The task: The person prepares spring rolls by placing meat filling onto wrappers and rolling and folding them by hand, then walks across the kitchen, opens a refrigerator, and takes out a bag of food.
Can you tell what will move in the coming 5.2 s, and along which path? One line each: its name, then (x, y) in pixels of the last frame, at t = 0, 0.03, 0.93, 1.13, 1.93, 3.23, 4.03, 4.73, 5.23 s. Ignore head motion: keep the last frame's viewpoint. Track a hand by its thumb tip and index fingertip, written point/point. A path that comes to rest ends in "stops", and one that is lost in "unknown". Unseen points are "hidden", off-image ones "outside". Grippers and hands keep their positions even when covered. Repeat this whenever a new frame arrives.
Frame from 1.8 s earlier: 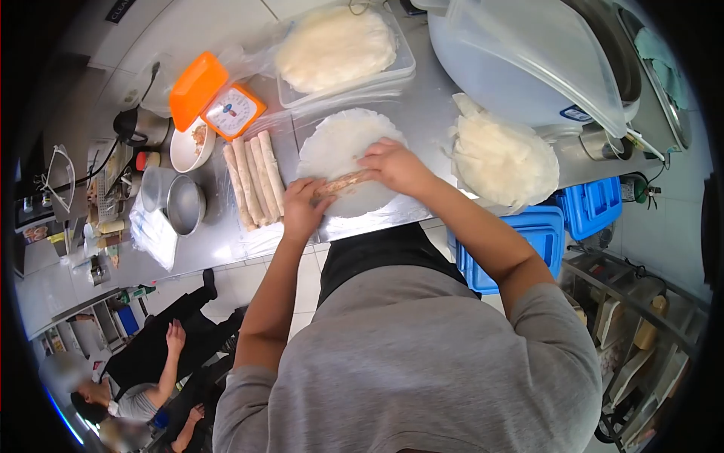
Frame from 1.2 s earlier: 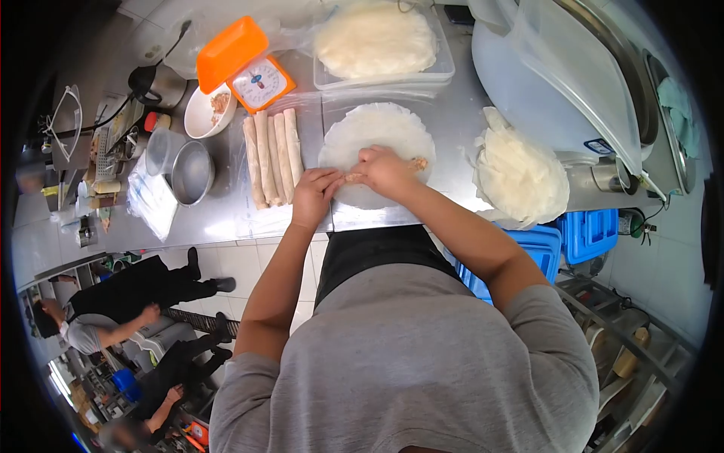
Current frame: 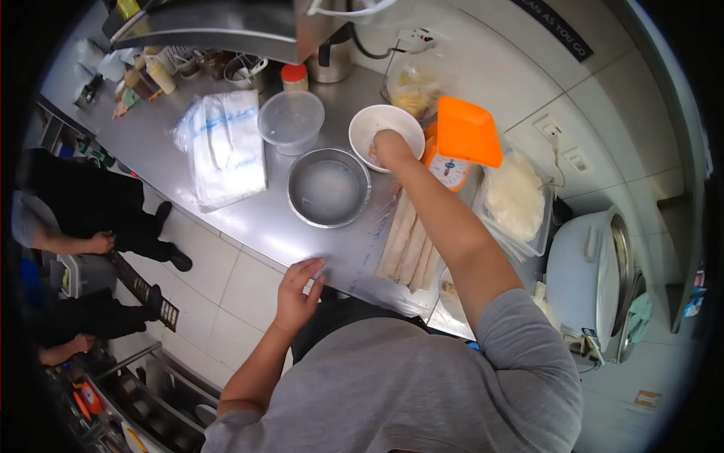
round spring roll wrapper: (450, 294) (450, 294) (450, 294) (450, 294) (450, 294) (450, 294) (474, 280) (489, 276) (489, 276)
left hand: (323, 278)/(324, 262) (319, 276)/(320, 260) (426, 294)/(434, 282) (475, 306)/(481, 297) (490, 309)/(494, 302) (452, 293)/(458, 285) (448, 313)/(466, 296) (474, 290)/(481, 281) (477, 255)/(492, 259)
right hand: (376, 152)/(377, 152) (374, 151)/(376, 153) (491, 289)/(491, 283) (484, 303)/(486, 295) (495, 308)/(497, 300) (461, 297)/(464, 288) (480, 319)/(483, 312) (486, 290)/(493, 283) (464, 297)/(474, 288)

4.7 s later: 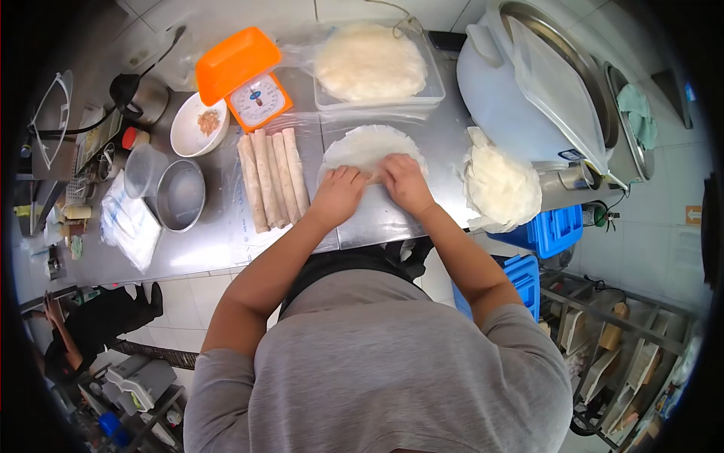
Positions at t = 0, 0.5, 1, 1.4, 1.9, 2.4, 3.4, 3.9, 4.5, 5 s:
round spring roll wrapper: (372, 160) (374, 160) (366, 163) (362, 164) (282, 182) (282, 182) (361, 167) (372, 167) (379, 172) (368, 167)
left hand: (360, 186)/(361, 171) (352, 147)/(376, 140) (350, 144)/(375, 139) (352, 143)/(376, 138) (262, 193)/(271, 170) (217, 262)/(216, 245) (322, 199)/(321, 191) (369, 200)/(368, 180) (347, 206)/(346, 195) (365, 203)/(378, 184)
right hand: (381, 176)/(380, 165) (357, 200)/(361, 184) (331, 209)/(334, 194) (381, 199)/(385, 185) (303, 153)/(296, 146) (188, 195)/(186, 196) (360, 174)/(369, 135) (393, 193)/(388, 166) (411, 194)/(408, 187) (395, 191)/(386, 182)

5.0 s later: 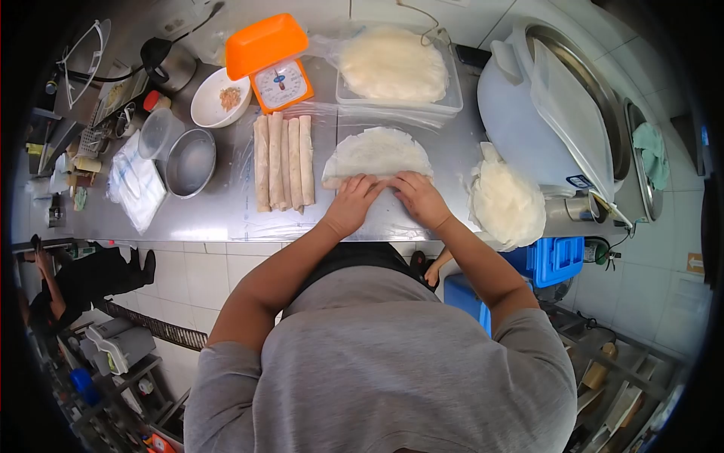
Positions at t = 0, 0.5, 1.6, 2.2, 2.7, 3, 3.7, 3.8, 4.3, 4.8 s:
round spring roll wrapper: (377, 162) (379, 159) (372, 137) (373, 121) (289, 81) (243, 112) (184, 183) (171, 180) (152, 215) (147, 217)
left hand: (368, 199)/(384, 182) (358, 171)/(363, 163) (357, 149)/(360, 142) (364, 142)/(368, 119) (333, 74)/(326, 86) (311, 109)/(303, 119) (232, 184)/(230, 188) (220, 184)/(219, 188) (198, 235)/(186, 229) (189, 235)/(182, 227)
right hand: (400, 192)/(392, 181) (398, 170)/(392, 163) (392, 149)/(389, 140) (386, 133)/(375, 119) (359, 114)/(364, 82) (258, 157)/(266, 98) (175, 197)/(190, 160) (175, 201)/(190, 166) (132, 216)/(158, 198) (140, 222)/(169, 187)

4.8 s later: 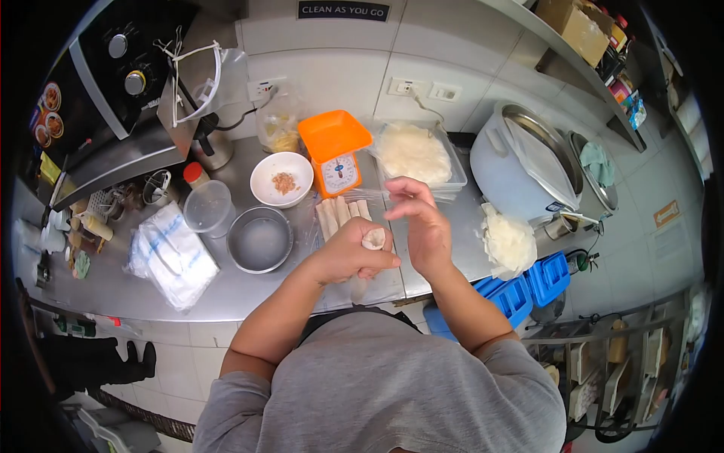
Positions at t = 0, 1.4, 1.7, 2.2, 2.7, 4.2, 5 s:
round spring roll wrapper: (371, 247) (364, 234) (367, 261) (380, 212) (372, 220) (402, 231) (324, 278)
left hand: (399, 263)/(379, 263) (396, 228)/(391, 235) (400, 241)/(398, 245) (396, 217)/(366, 178) (388, 213)/(383, 214) (354, 198)/(330, 192) (316, 452)/outside
right hand: (438, 229)/(389, 225) (395, 248)/(381, 224) (370, 258)/(375, 236) (385, 220)/(372, 219) (367, 242)/(377, 209) (385, 225)/(373, 213) (219, 368)/(208, 368)

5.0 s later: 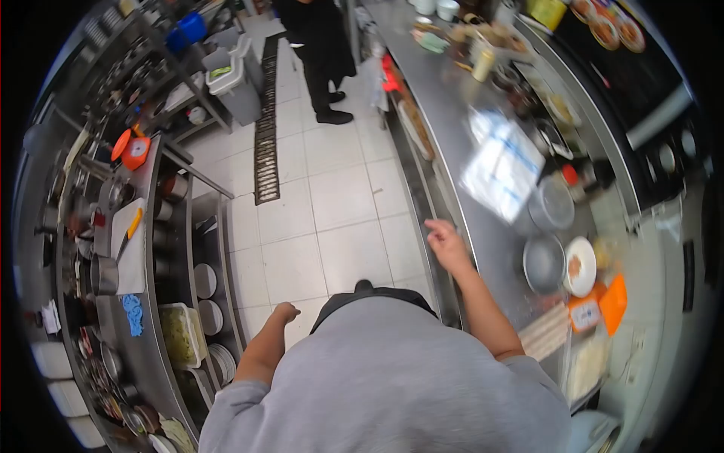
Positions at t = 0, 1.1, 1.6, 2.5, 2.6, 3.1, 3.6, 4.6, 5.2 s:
left hand: (299, 315)/(292, 311) (217, 173)/(218, 175) (209, 75)/(209, 76) outside (257, 18)/(256, 21) (269, 6)/(267, 9) outside outside outside
right hand: (432, 237)/(428, 223) (298, 97)/(294, 97) (258, 50)/(255, 51) (322, 37)/(325, 38) (325, 30)/(328, 31) (321, 0)/(323, 2) outside outside outside

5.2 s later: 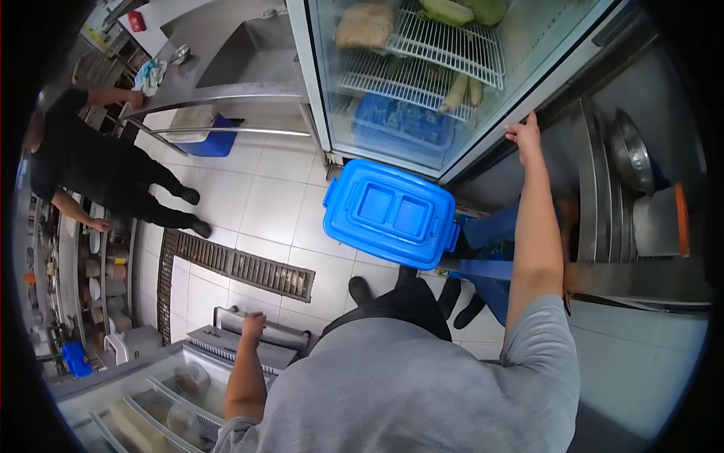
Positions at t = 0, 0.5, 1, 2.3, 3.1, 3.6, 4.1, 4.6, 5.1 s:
glass refrigerator door: (424, 57) (424, 57) (424, 57) (471, 4) (472, 39) outside stops
clear bag of tan food: (365, 26) (365, 26) (365, 26) (365, 26) (365, 26) (365, 25) (363, 23) (362, 23) (425, 196)
left hand: (266, 317)/(265, 315) (289, 360)/(286, 358) (298, 360)/(295, 357) (312, 351)/(309, 352) (399, 330)/(366, 263) (277, 299)/(244, 286) (286, 332)/(268, 331) (309, 281)/(298, 273) (283, 300)/(283, 298)
right hand: (509, 126)/(520, 106) (513, 124)/(521, 101) (512, 128)/(524, 103) (519, 119)/(522, 101) (494, 143)/(493, 135) (351, 43)/(358, 30) (352, 32)/(361, 17) (364, 43)/(373, 31) (406, 137)/(417, 126)

